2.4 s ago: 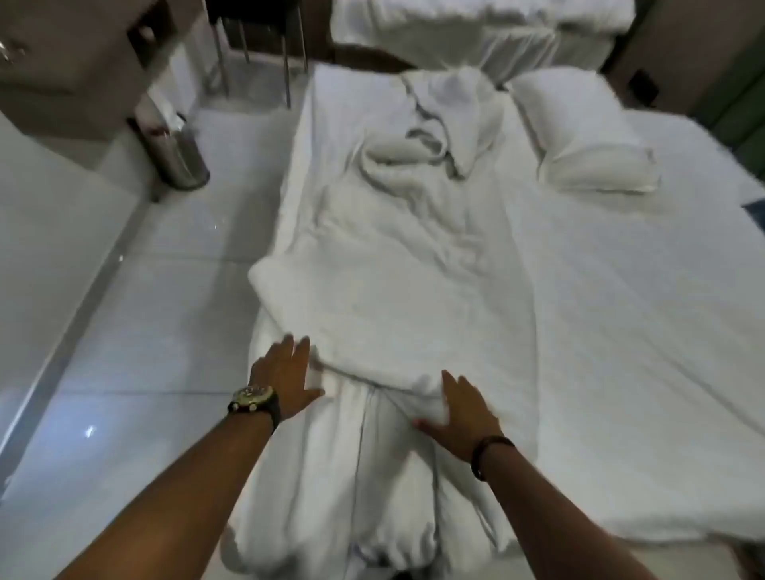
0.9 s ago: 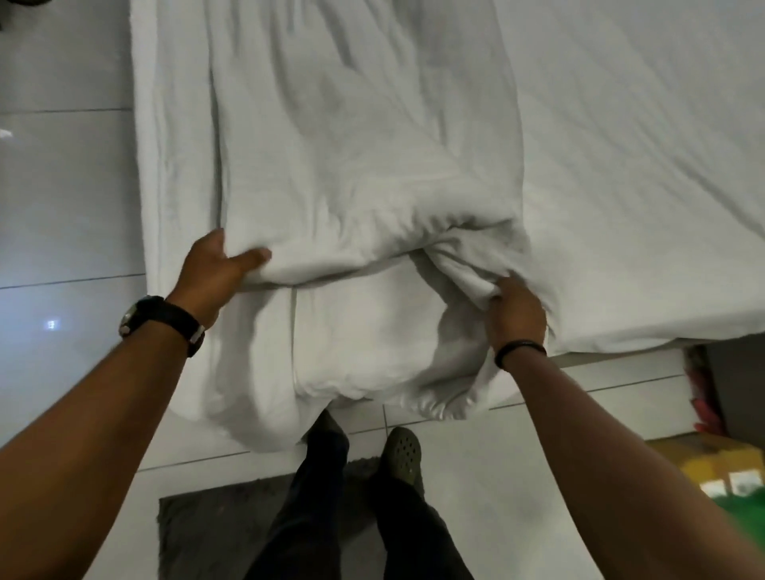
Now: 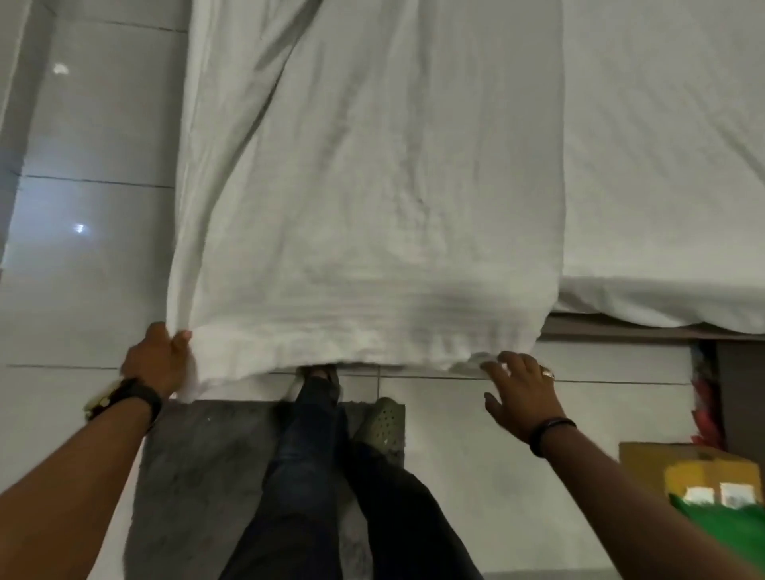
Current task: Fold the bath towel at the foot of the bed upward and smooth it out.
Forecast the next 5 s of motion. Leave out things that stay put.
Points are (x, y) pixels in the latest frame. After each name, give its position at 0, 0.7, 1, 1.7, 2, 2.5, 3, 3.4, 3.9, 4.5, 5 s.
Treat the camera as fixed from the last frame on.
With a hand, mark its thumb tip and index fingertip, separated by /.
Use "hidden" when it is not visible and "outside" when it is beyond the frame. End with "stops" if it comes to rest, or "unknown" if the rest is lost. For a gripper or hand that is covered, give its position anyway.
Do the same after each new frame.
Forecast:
large white bath towel: (377, 155) (405, 118) (393, 110) (406, 86) (407, 122) (406, 126) (401, 116) (389, 34) outside outside outside
left hand: (185, 333)/(165, 343) (221, 210)/(179, 225) (380, 230)/(356, 193) (365, 221)/(347, 165) (361, 176)/(372, 119) (363, 180)/(375, 126) (363, 177)/(377, 126) (308, 110)/(366, 100) outside outside outside
right hand: (498, 401)/(492, 372) (577, 253)/(594, 267) (429, 233)/(443, 212) (422, 207)/(449, 185) (413, 191)/(450, 169) (415, 188)/(452, 169) (426, 186)/(469, 179) (323, 140)/(362, 178) (240, 120)/(290, 180) (201, 145)/(234, 144) (165, 124)/(187, 120)

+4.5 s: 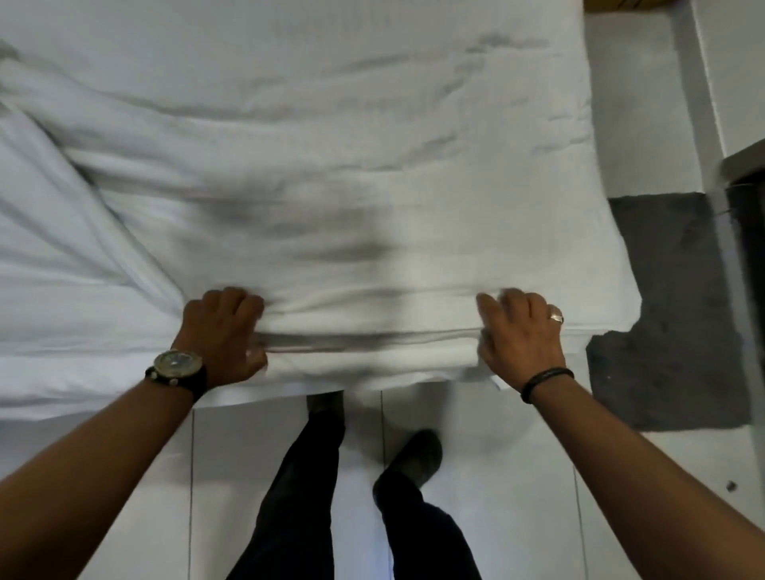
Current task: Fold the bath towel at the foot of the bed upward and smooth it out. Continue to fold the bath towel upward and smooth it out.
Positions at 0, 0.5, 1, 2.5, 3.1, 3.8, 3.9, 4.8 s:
large white bath towel: (299, 173) (279, 202) (305, 196) (351, 157) (358, 125) (252, 169) (232, 177) (88, 182)
left hand: (249, 355)/(247, 317) (202, 381)/(213, 370) (342, 326)/(322, 273) (334, 61)/(293, 18) (330, 62)/(287, 9) (203, 146)/(178, 96) (194, 167)/(177, 117) outside
right hand: (500, 334)/(492, 301) (493, 369)/(478, 351) (403, 308)/(418, 277) (476, 49)/(512, 26) (474, 5)/outside (414, 106)/(462, 107) (283, 130)/(330, 121) (157, 269)/(168, 255)

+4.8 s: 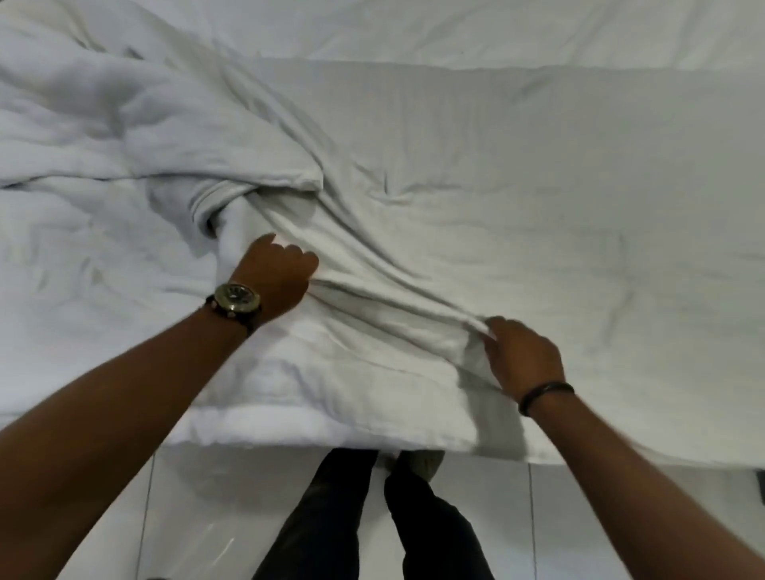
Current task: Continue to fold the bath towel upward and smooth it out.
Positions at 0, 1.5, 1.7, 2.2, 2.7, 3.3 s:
large white bath towel: (442, 251) (392, 266) (393, 259) (413, 262) (451, 229) (397, 242)
left hand: (284, 278)/(291, 277) (285, 401)/(259, 340) (309, 387)/(286, 332) (330, 269)/(311, 217) (397, 165)/(377, 115) (384, 176)/(370, 129)
right hand: (488, 334)/(486, 319) (490, 404)/(517, 364) (443, 369)/(475, 344) (507, 273)/(534, 248) (494, 164)/(522, 131) (495, 156)/(533, 138)

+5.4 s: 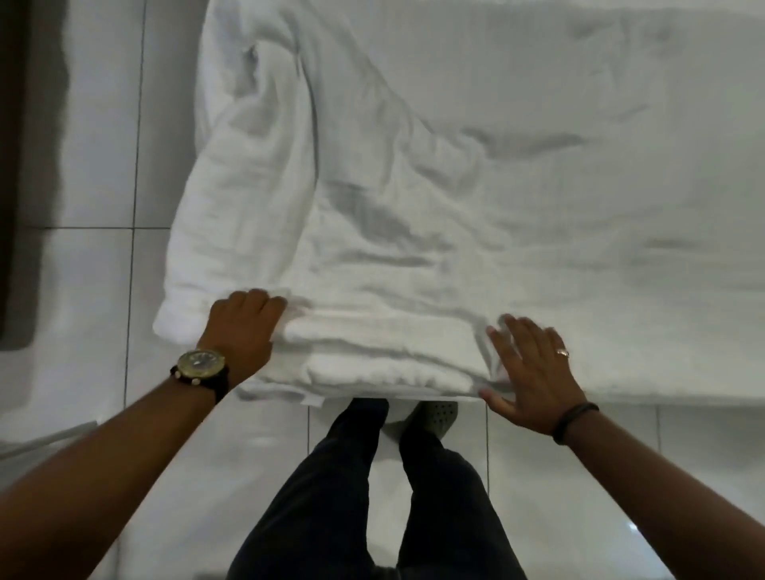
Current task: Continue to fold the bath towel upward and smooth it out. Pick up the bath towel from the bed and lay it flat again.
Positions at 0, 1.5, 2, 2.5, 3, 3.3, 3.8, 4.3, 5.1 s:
large white bath towel: (526, 203) (526, 222) (482, 262) (458, 240) (389, 254) (383, 246) (362, 206) (329, 176) (302, 156)
left hand: (255, 343)/(270, 309) (390, 334)/(376, 276) (393, 333)/(376, 273) (377, 328)/(384, 266) (339, 233)/(376, 180) (341, 234)/(376, 180) (323, 226)/(373, 178) (221, 84)/(265, 20) (203, 171)/(236, 131)
right hand: (494, 388)/(499, 333) (531, 347)/(561, 318) (523, 338)/(560, 315) (449, 301)/(494, 307) (379, 291)/(425, 304) (379, 289)/(425, 303) (368, 309)/(401, 349) (204, 306)/(206, 331) (164, 353)/(219, 388)

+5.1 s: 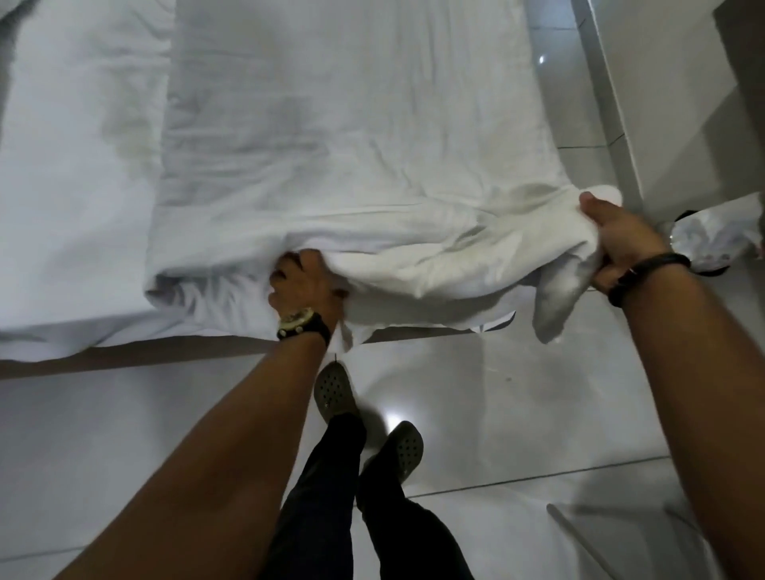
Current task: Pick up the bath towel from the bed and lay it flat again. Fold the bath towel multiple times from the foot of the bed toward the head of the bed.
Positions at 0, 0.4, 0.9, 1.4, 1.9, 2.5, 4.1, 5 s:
large white bath towel: (365, 143) (359, 169) (370, 198) (353, 204) (343, 215) (362, 214) outside (354, 29)
left hand: (347, 302)/(306, 267) (151, 410)/(160, 403) (149, 435)/(144, 457) (205, 435)/(180, 428) (217, 338)/(208, 327) (213, 434)/(194, 438) outside (250, 23)/(210, 26)
right hand: (578, 189)/(569, 208) (553, 273)/(566, 275) (561, 364)/(571, 366) (518, 339)/(537, 338) (493, 307)/(491, 310) (531, 399)/(529, 391) (602, 4)/outside outside

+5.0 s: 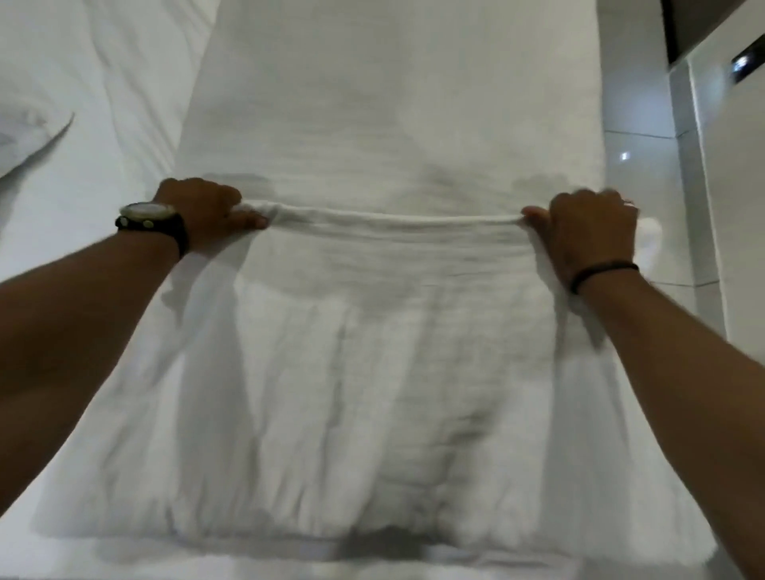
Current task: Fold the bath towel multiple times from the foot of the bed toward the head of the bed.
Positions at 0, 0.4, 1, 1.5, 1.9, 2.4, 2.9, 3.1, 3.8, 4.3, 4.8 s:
large white bath towel: (394, 239) (389, 244) (389, 270) (375, 281) (352, 319) outside hidden outside (351, 227) (379, 248) (382, 236)
left hand: (269, 218)/(222, 216) (278, 197)/(240, 188) (215, 308)/(175, 264) (173, 546)/(195, 435) (96, 536)/(144, 483) outside outside outside (127, 205)/(129, 191) (305, 212)/(272, 215) (348, 262)/(344, 224)
right hand: (527, 210)/(565, 217) (521, 228)/(563, 232) (535, 373)/(569, 343) (561, 545)/(557, 486) (574, 574)/(562, 549) outside outside outside (621, 279)/(631, 283) (470, 234)/(513, 243) (364, 257)/(386, 221)

